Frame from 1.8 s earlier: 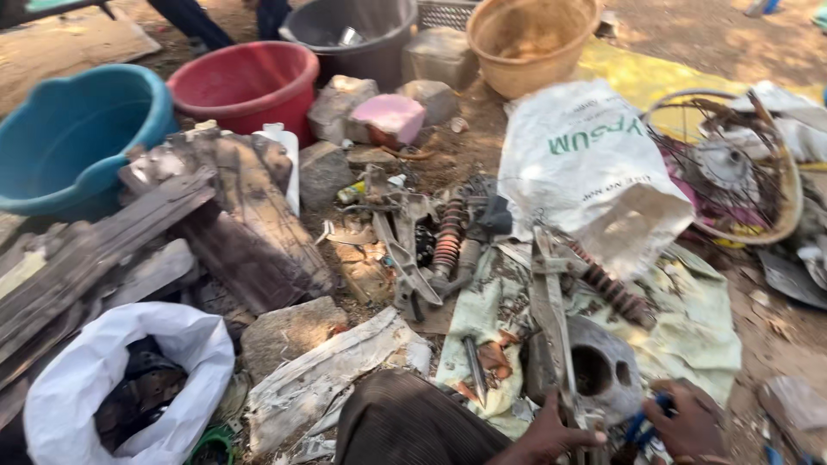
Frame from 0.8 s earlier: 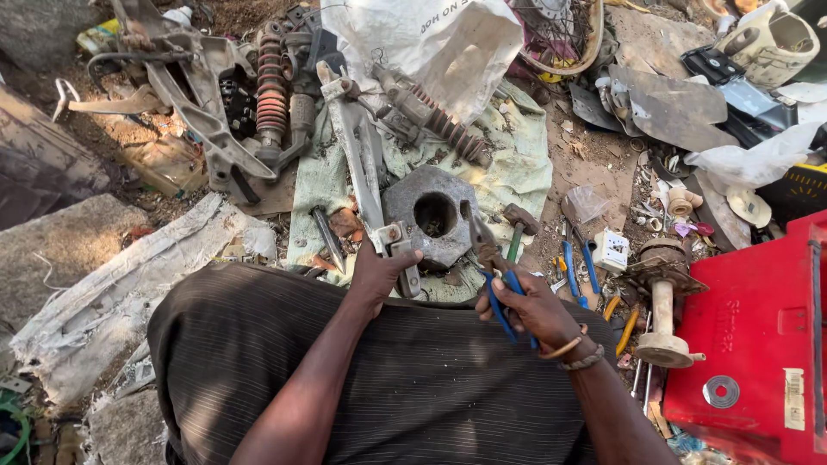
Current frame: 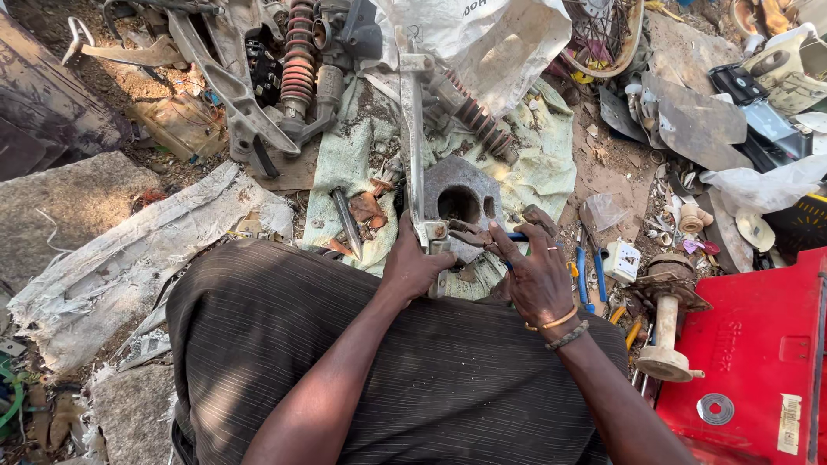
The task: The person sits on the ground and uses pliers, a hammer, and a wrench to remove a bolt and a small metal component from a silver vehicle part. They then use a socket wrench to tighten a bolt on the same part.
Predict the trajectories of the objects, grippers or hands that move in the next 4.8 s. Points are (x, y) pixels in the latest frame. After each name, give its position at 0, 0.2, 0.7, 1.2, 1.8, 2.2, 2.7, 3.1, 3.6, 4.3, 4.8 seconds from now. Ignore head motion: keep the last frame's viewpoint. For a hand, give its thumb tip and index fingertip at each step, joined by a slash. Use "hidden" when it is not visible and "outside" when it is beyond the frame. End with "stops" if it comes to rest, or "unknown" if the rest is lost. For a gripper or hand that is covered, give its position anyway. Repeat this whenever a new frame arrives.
blue-handled combination pliers: (488, 238) (487, 240) (484, 237) (483, 253) (487, 255) (484, 251) (481, 256) (482, 271) (474, 274) (481, 272) (482, 263)
right hand: (514, 264)/(490, 223) (518, 259)/(486, 223) (518, 249)/(484, 224) (479, 268)/(501, 252) (483, 269)/(492, 252) (490, 276)/(489, 233) (482, 279)/(488, 247) (473, 279)/(479, 263) (469, 287)/(463, 285) (478, 280)/(482, 250) (487, 274)/(488, 243)

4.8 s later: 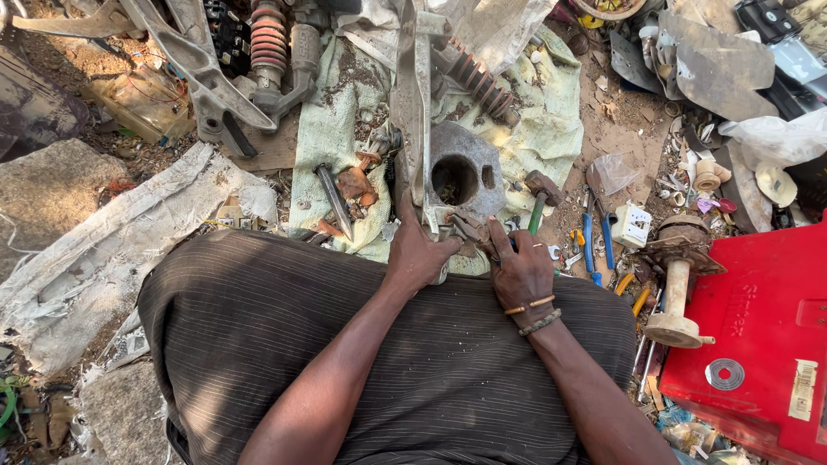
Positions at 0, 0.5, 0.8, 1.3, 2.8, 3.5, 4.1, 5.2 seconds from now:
silver cast-metal footrest bracket: (416, 114) (412, 109) (391, 106) (412, 114) (423, 122) (425, 125) (426, 125) (399, 126)
blue-handled combination pliers: (486, 240) (478, 243) (470, 229) (542, 231) (483, 226) (477, 226) (474, 218) (455, 240)
left hand: (457, 245)/(401, 192) (452, 240)/(404, 187) (454, 228)/(409, 187) (468, 234)/(409, 186) (465, 255)/(424, 199) (465, 253)/(412, 200) (459, 252)/(411, 200) (456, 251)/(393, 191)
right hand: (492, 252)/(493, 220) (462, 255)/(473, 259) (459, 241)/(463, 256) (530, 229)/(519, 225) (450, 244)/(468, 235) (455, 241)/(473, 239) (452, 238)/(473, 243) (427, 250)/(435, 229)

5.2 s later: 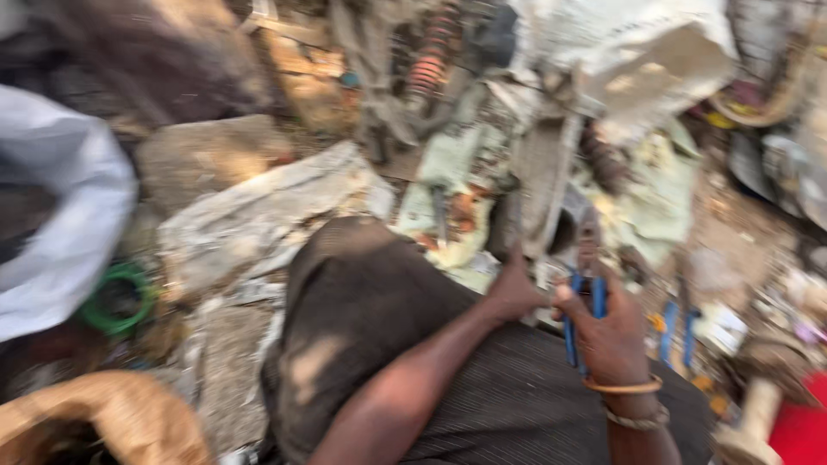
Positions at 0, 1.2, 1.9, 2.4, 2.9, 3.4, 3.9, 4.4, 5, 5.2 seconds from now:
silver cast-metal footrest bracket: (548, 174) (558, 171) (551, 176) (549, 162) (527, 149) (580, 193) (583, 219) (578, 220) (584, 212) (585, 211)
blue-handled combination pliers: (585, 284) (609, 306) (611, 319) (558, 317) (584, 316) (604, 316) (586, 308) (562, 289) (554, 276) (550, 277)
left hand: (568, 300)/(520, 229) (552, 246)/(545, 234) (556, 241)/(534, 224) (546, 271)/(519, 209) (519, 204)/(503, 191) (546, 242)/(541, 223) (530, 240)/(506, 217) (515, 219)/(506, 218) stops
right hand: (557, 284)/(566, 269) (606, 318)/(613, 306) (602, 318)/(612, 309) (549, 327)/(551, 312) (575, 331)/(584, 309) (600, 337)/(608, 312) (584, 333)/(588, 303) (571, 303)/(557, 272) (563, 291)/(546, 260) (555, 295)/(542, 275)

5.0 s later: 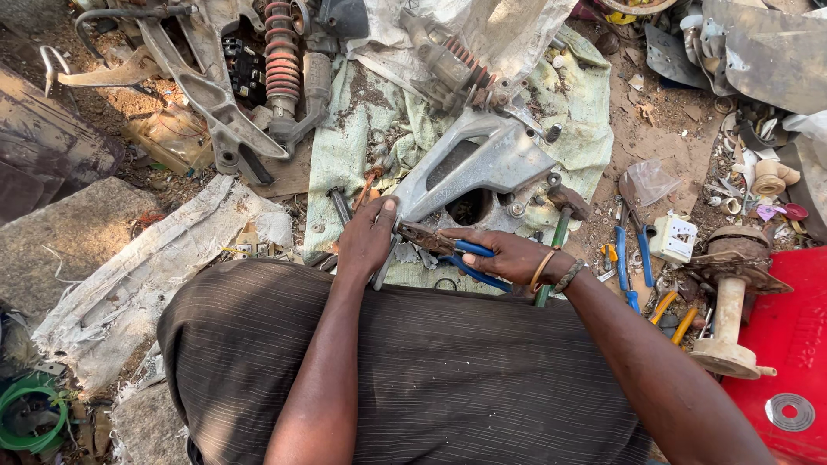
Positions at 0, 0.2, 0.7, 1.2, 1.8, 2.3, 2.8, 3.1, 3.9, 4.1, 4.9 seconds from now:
silver cast-metal footrest bracket: (472, 164) (472, 164) (472, 165) (477, 165) (476, 166) (475, 178) (475, 178) (489, 168) (475, 162) stops
blue-handled combination pliers: (450, 247) (448, 247) (443, 248) (457, 249) (513, 276) (465, 327) (548, 293) (545, 283) (542, 267) (543, 259) (543, 259)
black rubber footpeg: hidden hidden hidden hidden hidden hidden hidden hidden (409, 159) (368, 161) (348, 152)
small rusty pivot bolt: hidden hidden hidden (414, 235) (465, 241) (277, 267) hidden hidden hidden hidden hidden
left hand: (391, 201)/(395, 200) (391, 198)/(394, 200) (393, 199)/(393, 197) (399, 198)/(398, 200) (394, 196)/(392, 195) (284, 276)/(286, 267) (345, 269)/(311, 234) (412, 266)/(392, 209) (429, 161)/(409, 140) (369, 135)/(374, 154) (394, 197)/(399, 185)
right hand: (460, 260)/(440, 233) (455, 266)/(444, 246) (448, 268)/(460, 268) (466, 262)/(482, 260) (519, 291)/(527, 272) (485, 312)/(478, 289) (557, 274)/(540, 262) (541, 270)/(529, 260) (531, 262)/(523, 262) stops

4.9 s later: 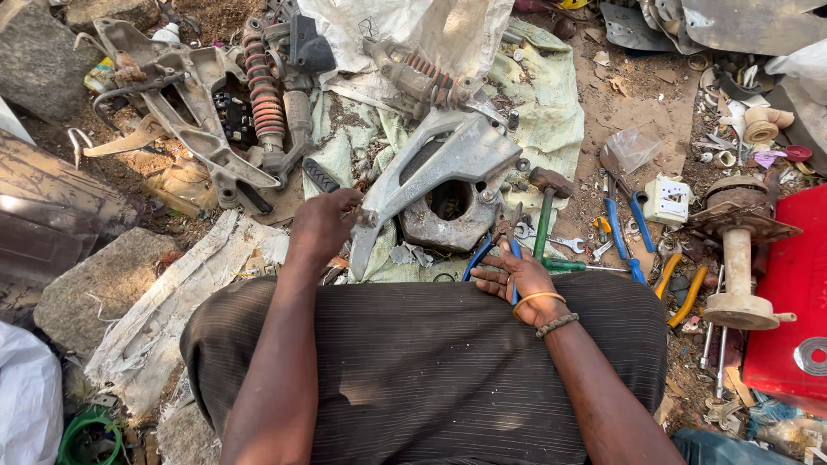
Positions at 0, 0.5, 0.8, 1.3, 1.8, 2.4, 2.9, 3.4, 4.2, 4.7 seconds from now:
silver cast-metal footrest bracket: (439, 159) (439, 159) (439, 159) (433, 157) (434, 155) (421, 146) (403, 143) (408, 148) (409, 170) (407, 168)
blue-handled combination pliers: (500, 245) (500, 244) (496, 253) (492, 251) (476, 248) stops
green-handled hammer: (547, 208) (547, 208) (547, 208) (547, 208) (547, 208) (547, 208) (547, 208) (547, 208) (542, 200) (566, 190)
small metal plate: (353, 211) (60, 302) hidden hidden hidden hidden hidden hidden hidden hidden
left hand: (356, 212)/(359, 200) (86, 299)/(78, 292) (87, 340)/(60, 338) (380, 235)/(334, 181) (367, 234)/(349, 174) (370, 239)/(357, 199) (368, 237)/(366, 207) (352, 237)/(343, 194) (347, 221)/(322, 237) (346, 212)/(307, 209)
right hand: (504, 246)/(500, 246) (505, 242)/(502, 243) (498, 248)/(491, 255) (494, 261)/(495, 245) (478, 258)/(473, 256) (468, 155)/(481, 119) (442, 126)/(446, 101) (470, 132)/(467, 150) (528, 217)/(558, 205) (543, 207)/(552, 199)

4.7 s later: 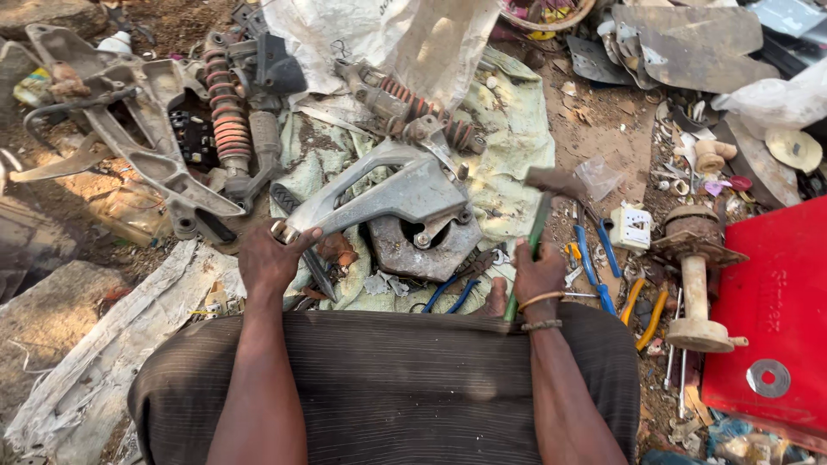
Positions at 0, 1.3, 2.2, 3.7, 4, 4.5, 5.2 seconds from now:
green-handled hammer: (540, 220) (523, 222) (506, 210) (511, 241) (511, 241) (511, 241) hidden
green-handled screwdriver: (574, 294) (574, 294) hidden (542, 300) (579, 212) (449, 223) (383, 229)
left hand: (322, 236)/(280, 232) (321, 252)/(285, 231) (320, 249)/(288, 230) (318, 255)/(281, 236) (324, 257)/(289, 233) stops
right hand: (519, 237)/(528, 228) (514, 250)/(516, 239) (505, 245)/(509, 233) (554, 300)/(545, 284) (570, 221)/(612, 169) (459, 225)/(493, 184) (413, 196)/(418, 221)

